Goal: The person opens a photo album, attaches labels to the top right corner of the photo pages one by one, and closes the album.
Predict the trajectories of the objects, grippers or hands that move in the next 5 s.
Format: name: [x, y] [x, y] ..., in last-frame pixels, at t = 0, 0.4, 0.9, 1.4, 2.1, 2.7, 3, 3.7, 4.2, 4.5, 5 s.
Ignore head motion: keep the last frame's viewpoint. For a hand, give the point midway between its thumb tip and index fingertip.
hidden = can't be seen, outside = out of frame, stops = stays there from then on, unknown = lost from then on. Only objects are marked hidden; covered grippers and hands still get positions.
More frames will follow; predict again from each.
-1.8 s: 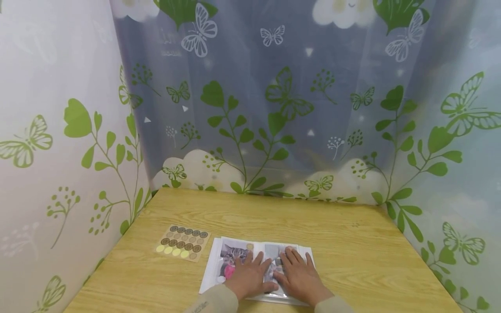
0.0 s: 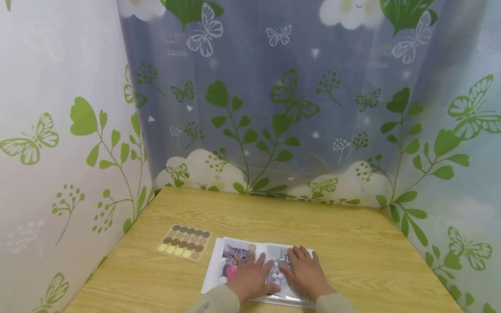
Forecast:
right hand: [283, 251] [282, 251] [292, 252] [301, 258] [301, 258] [302, 258] [302, 258] [300, 258] [300, 258] [299, 256] [295, 258]

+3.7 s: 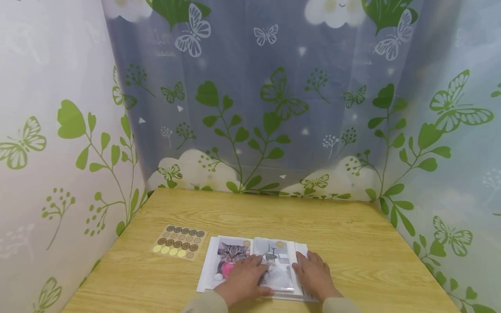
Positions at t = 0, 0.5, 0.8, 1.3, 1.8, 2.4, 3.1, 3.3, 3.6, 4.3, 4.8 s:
white photo album: [256, 268] [256, 267] [256, 267] [257, 267] [257, 267] [264, 267] [266, 267] stops
left hand: [271, 273] [269, 268] [266, 264] [258, 255] [246, 249] [239, 252] [230, 261] [229, 263] [227, 265] [224, 266] [219, 259]

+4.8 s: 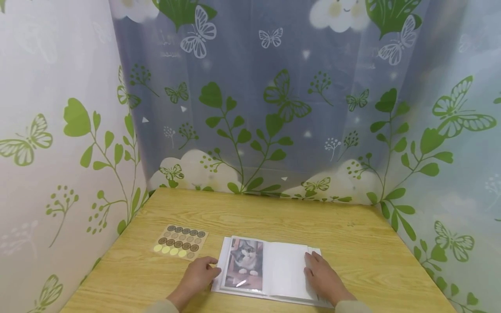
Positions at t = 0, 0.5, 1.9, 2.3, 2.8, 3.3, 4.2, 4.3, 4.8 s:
sheet of round stickers: [180, 242] [180, 242] [180, 242] [184, 241] [190, 245] [192, 246] [191, 246] [191, 246] [198, 243]
round tan sticker label: [190, 255] [190, 255] [190, 255] [190, 255] [190, 255] [190, 255] [190, 255] [190, 255] [206, 257]
left hand: [220, 260] [206, 248] [170, 233] [172, 237] [179, 241] [179, 242] [177, 242] [177, 242] [190, 233]
right hand: [303, 255] [287, 249] [211, 249] [205, 252] [209, 253] stops

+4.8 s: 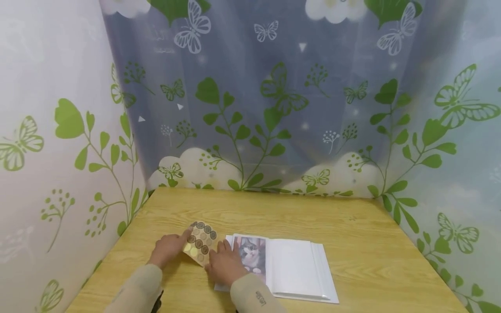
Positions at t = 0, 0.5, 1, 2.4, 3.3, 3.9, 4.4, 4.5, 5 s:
sheet of round stickers: [199, 243] [203, 236] [217, 228] [247, 226] [249, 224] [250, 227] [252, 233] [251, 235] [248, 231]
round tan sticker label: [205, 260] [206, 252] [221, 243] [250, 241] [250, 237] [250, 241] [255, 243] stops
left hand: [191, 232] [197, 227] [207, 221] [228, 227] [244, 231] [249, 235] [253, 239] stops
right hand: [211, 253] [218, 244] [231, 231] [258, 225] [260, 225] [262, 231] [269, 233] [271, 234] [263, 235]

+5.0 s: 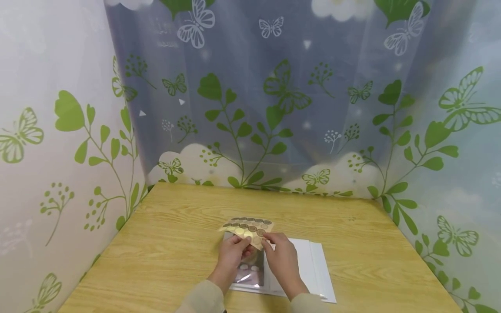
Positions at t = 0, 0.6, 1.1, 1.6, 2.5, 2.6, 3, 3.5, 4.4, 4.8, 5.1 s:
sheet of round stickers: [248, 230] [245, 226] [242, 219] [240, 222] [242, 223] [242, 223] [243, 222] [245, 224] [244, 220] [245, 221] [236, 221]
round tan sticker label: [257, 241] [257, 239] [259, 241] [259, 243] [259, 244] [259, 243] [259, 244] [260, 244] [260, 244] [266, 244] [272, 241]
right hand: [263, 234] [259, 238] [258, 239] [261, 239] [260, 241] [261, 241] [259, 242] [261, 241] [262, 241] [267, 239] [273, 237]

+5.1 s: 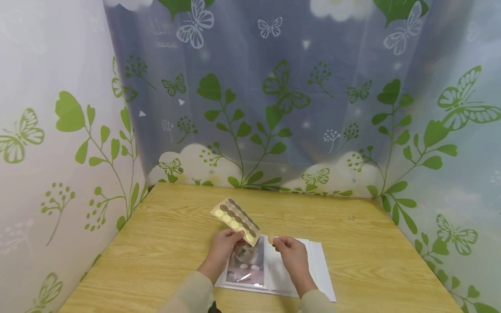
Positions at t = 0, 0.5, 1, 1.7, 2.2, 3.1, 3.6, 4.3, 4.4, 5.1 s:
sheet of round stickers: [236, 221] [223, 233] [211, 246] [205, 247] stops
left hand: [246, 231] [220, 237] [199, 244] [193, 238] [216, 231] [247, 248] [251, 255] stops

